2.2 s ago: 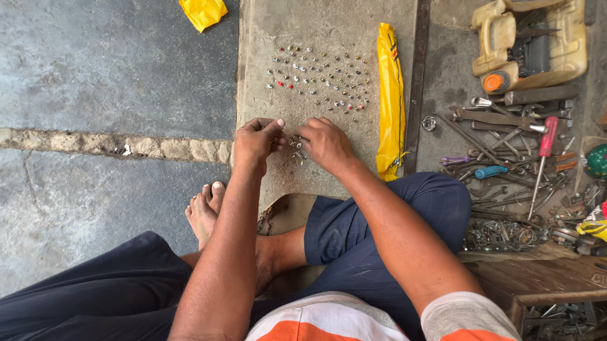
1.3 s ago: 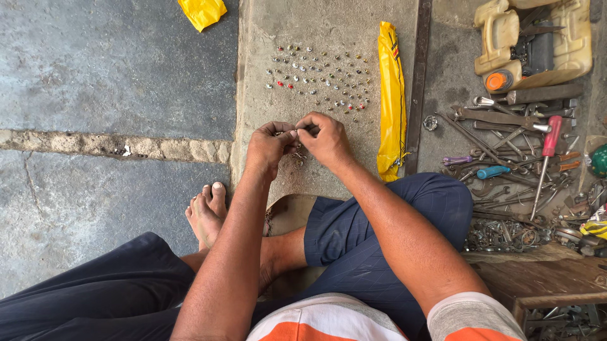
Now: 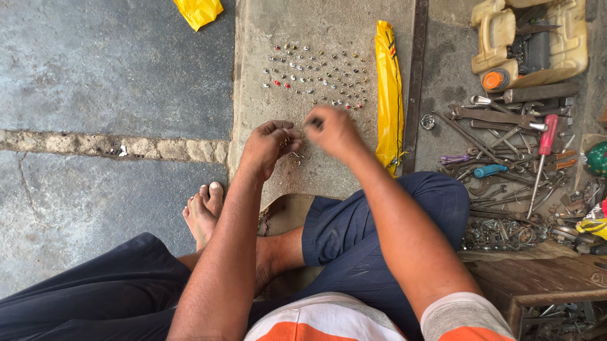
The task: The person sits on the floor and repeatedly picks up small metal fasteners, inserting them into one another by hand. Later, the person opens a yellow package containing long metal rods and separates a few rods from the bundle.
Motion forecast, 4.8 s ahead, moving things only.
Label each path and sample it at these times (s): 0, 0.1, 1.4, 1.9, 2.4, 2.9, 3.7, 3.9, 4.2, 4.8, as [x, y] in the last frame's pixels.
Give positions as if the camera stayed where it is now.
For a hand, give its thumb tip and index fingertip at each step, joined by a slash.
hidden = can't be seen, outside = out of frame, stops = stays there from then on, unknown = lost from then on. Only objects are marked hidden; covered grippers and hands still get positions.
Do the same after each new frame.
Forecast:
handful of small metal washers: [284, 142] [280, 142] [279, 145] [274, 135] [274, 144] [269, 140] [285, 147] [282, 148] stops
small metal spoke nipple: [306, 126] [333, 103] hidden hidden hidden hidden hidden hidden hidden hidden
small metal spoke nipple: hidden hidden [295, 131] [289, 135] [318, 98] hidden hidden hidden hidden hidden
left hand: [285, 132]/[291, 127] [277, 131]/[287, 126] [286, 138]/[285, 132] [287, 134]/[284, 128] [270, 130]/[278, 126] [266, 125]/[264, 121] [284, 128]/[286, 134] [282, 128]/[285, 134] stops
right hand: [312, 125]/[313, 121] [335, 104]/[335, 98] [296, 133]/[297, 130] [293, 135]/[291, 131] [318, 99]/[321, 96] [303, 136]/[303, 130] [292, 131]/[292, 126] [290, 131]/[288, 127] [286, 133]/[288, 128] [283, 136]/[285, 131]

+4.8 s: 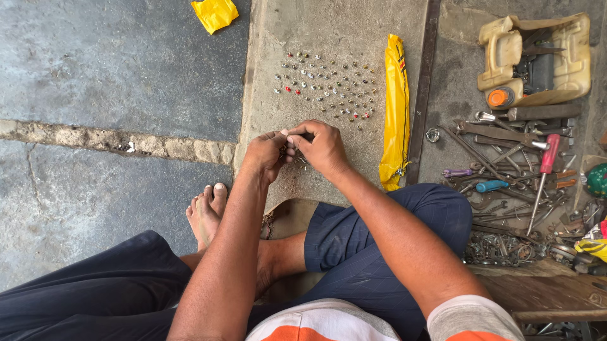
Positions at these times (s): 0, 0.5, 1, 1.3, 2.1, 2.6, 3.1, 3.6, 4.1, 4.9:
handful of small metal washers: [284, 152] [284, 150] [276, 145] [266, 138] [286, 149] stops
small metal spoke nipple: [287, 135] [289, 135] [314, 99] [312, 100] hidden hidden hidden hidden hidden hidden
small metal spoke nipple: hidden hidden hidden hidden [309, 134] [298, 135] [292, 136] [292, 134] [289, 137] [288, 141]
left hand: [285, 130]/[290, 138] [287, 131]/[290, 140] [273, 135]/[281, 128] [266, 118]/[266, 124] [293, 134]/[295, 133] [292, 132]/[296, 137] [288, 131]/[294, 138] [286, 130]/[292, 137] [287, 136]/[292, 140] [287, 140]/[292, 142]
right hand: [291, 138]/[293, 133] [293, 140]/[296, 133] [316, 105]/[320, 101] [311, 105]/[315, 97] [311, 138]/[310, 131] [303, 136]/[302, 132] [296, 140]/[298, 135] [297, 140]/[298, 133] [294, 142]/[294, 135] [293, 143]/[294, 138]

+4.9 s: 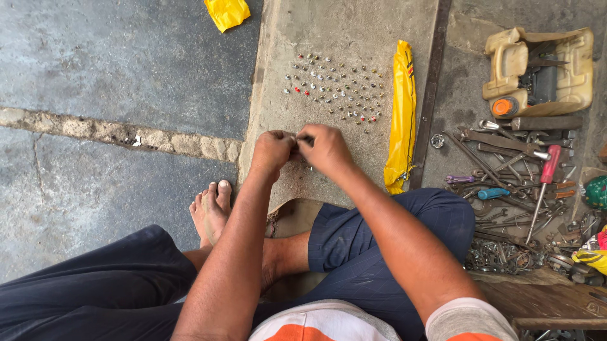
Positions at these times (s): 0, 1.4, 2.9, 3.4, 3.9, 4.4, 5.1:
handful of small metal washers: [293, 149] [294, 145] [274, 137] [292, 149] [296, 149] [295, 146] [271, 136]
small metal spoke nipple: hidden hidden [296, 138] [313, 133] [306, 132] [299, 133] hidden
left hand: [294, 138]/[299, 140] [295, 132]/[294, 130] [272, 119]/[277, 120] [296, 135]/[297, 133] [298, 130]/[300, 135] [293, 128]/[300, 136] [266, 126]/[270, 118]
right hand: [301, 141]/[302, 136] [302, 131]/[298, 126] [296, 143]/[300, 137] [316, 136]/[314, 131] [310, 134]/[307, 132] [305, 138]/[305, 133] [306, 124]/[308, 119]

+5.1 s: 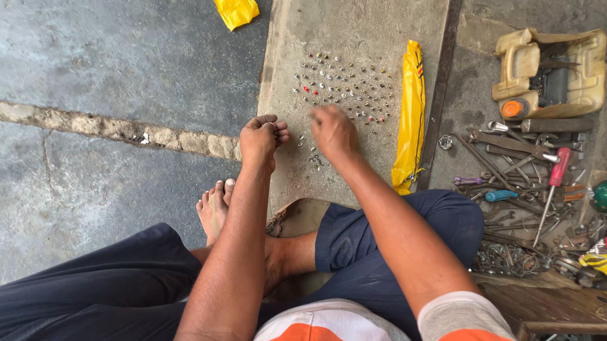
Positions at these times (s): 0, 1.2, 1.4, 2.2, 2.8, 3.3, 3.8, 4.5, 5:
handful of small metal washers: [276, 135] [306, 149] [305, 150] [302, 154] [302, 153] [302, 152] hidden hidden hidden
small metal spoke nipple: hidden [311, 136] [308, 136] [307, 137] [310, 135] [308, 135] [310, 140] [308, 144] [307, 149]
left hand: [271, 125]/[274, 117] [306, 128]/[309, 136] [305, 130]/[307, 137] [302, 133]/[305, 139] [308, 136]/[311, 136] [303, 137]/[306, 142] [306, 142]/[307, 147] [304, 147]/[300, 156] [302, 151]/[300, 158]
right hand: [310, 123]/[313, 118] [316, 139]/[313, 135] [313, 139]/[313, 134] [312, 139]/[312, 136] [315, 135]/[318, 133] [315, 137]/[316, 129] [314, 137]/[316, 135] [311, 142]/[313, 140] [312, 146]/[315, 143]

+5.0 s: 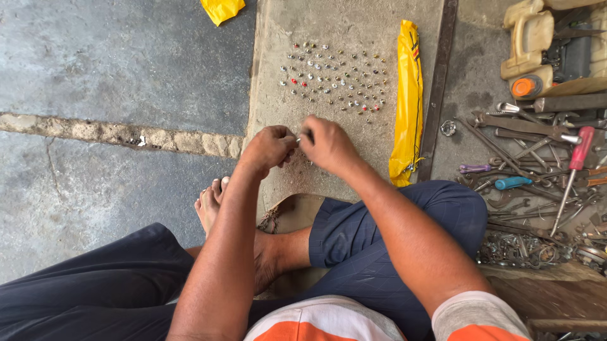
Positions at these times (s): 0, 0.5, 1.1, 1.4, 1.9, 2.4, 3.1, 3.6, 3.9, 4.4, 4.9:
handful of small metal washers: hidden hidden hidden hidden [277, 138] [286, 142] [286, 145] [267, 131] [264, 133] [307, 146] [302, 144]
small metal spoke nipple: [299, 139] [299, 139] [303, 134] [317, 121] [314, 119] hidden hidden hidden hidden hidden hidden
small metal spoke nipple: hidden hidden hidden hidden hidden [295, 126] [292, 131] [322, 102] hidden hidden hidden
small metal spoke nipple: hidden hidden hidden hidden hidden hidden hidden hidden [291, 138] [311, 134] [305, 132]
left hand: [294, 142]/[293, 149] [295, 141]/[293, 148] [296, 138]/[293, 146] [263, 118]/[267, 114] [280, 120]/[281, 121] [291, 122]/[292, 128] [288, 128]/[294, 134] [267, 117]/[269, 110] [263, 114]/[263, 115] [307, 129]/[308, 135] [299, 126]/[307, 136]
right hand: [303, 136]/[307, 133] [302, 137]/[300, 129] [307, 129]/[308, 131] [321, 123]/[322, 118] [313, 123]/[321, 120] [298, 126]/[299, 122] [299, 132]/[299, 126] [320, 109]/[323, 100] [295, 144]/[295, 138] [314, 132]/[311, 130] [312, 140]/[314, 133]

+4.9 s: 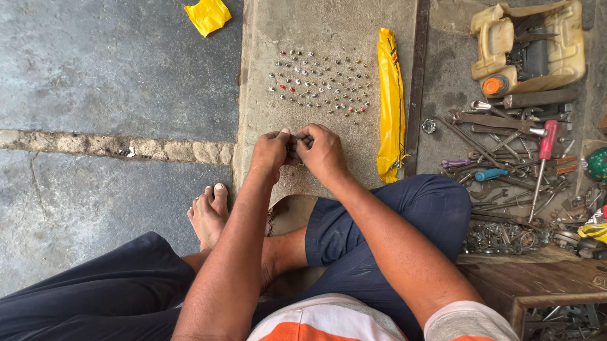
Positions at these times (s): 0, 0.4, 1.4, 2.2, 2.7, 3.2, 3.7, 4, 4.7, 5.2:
handful of small metal washers: [290, 148] [282, 145] [280, 143] [281, 146] [282, 138] [284, 145] [278, 144] [278, 142] [275, 145] [286, 151]
small metal spoke nipple: [292, 136] [324, 112] [325, 98] hidden hidden hidden hidden hidden hidden hidden
small metal spoke nipple: hidden hidden hidden [298, 146] [295, 138] [294, 143] [325, 107] [324, 100] hidden hidden
left hand: [286, 130]/[295, 140] [279, 134]/[286, 129] [280, 128]/[283, 128] [285, 139]/[285, 137] [294, 139]/[289, 133] [291, 144]/[291, 138] [276, 129]/[281, 129] [274, 129]/[282, 129] [276, 130]/[279, 129] [294, 147]/[295, 142]
right hand: [300, 143]/[301, 137] [325, 121]/[328, 114] [328, 105]/[330, 104] [301, 154]/[305, 143] [299, 137]/[295, 133] [300, 146]/[302, 141] [326, 112]/[329, 107] [326, 107]/[331, 105] [308, 159]/[306, 152] [306, 145]/[306, 138]

